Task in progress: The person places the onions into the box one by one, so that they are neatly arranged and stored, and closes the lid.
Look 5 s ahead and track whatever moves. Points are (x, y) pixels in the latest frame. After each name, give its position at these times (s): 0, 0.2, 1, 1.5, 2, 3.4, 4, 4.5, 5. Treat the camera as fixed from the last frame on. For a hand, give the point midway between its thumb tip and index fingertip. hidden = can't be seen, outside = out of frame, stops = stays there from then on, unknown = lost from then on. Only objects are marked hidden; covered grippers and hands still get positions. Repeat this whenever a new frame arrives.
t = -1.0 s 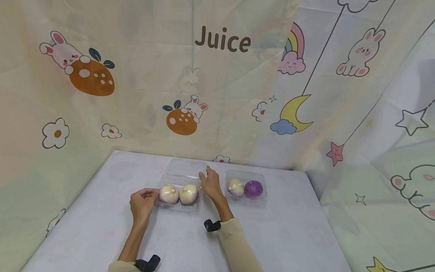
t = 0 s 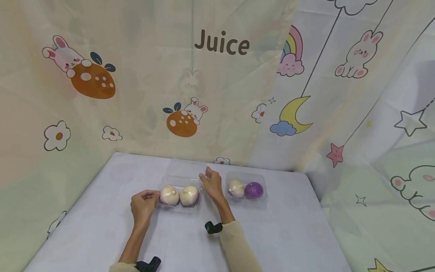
right hand: (205, 171) (205, 170) (207, 167) (207, 167) (207, 166) (205, 177) (202, 183) stops

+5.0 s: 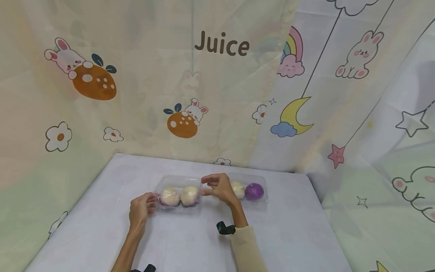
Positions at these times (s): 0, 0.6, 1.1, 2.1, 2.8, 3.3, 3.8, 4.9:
left hand: (153, 196) (154, 196) (155, 197) (155, 199) (157, 200) (157, 204) (158, 205) (160, 203)
right hand: (202, 187) (202, 187) (206, 183) (203, 204) (202, 209) stops

